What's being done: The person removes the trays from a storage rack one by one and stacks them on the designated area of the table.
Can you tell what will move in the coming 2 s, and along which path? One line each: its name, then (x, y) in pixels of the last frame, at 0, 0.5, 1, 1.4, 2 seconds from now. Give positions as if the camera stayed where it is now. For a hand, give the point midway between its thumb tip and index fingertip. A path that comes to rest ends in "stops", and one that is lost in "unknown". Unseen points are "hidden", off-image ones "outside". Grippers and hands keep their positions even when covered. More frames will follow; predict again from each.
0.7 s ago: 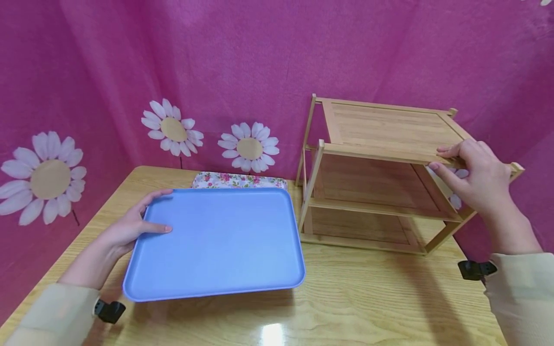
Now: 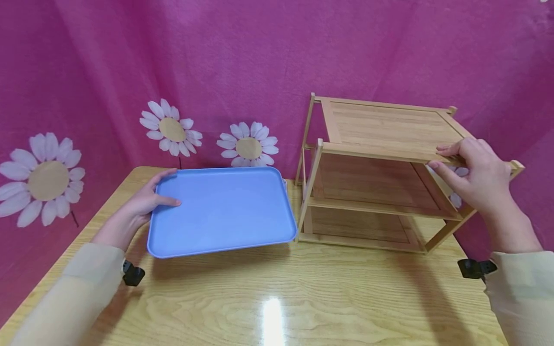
blue plastic tray: (223, 210) (229, 206) (228, 203) (231, 203) (234, 200)
left hand: (187, 186) (195, 185) (198, 187) (202, 191) (208, 188)

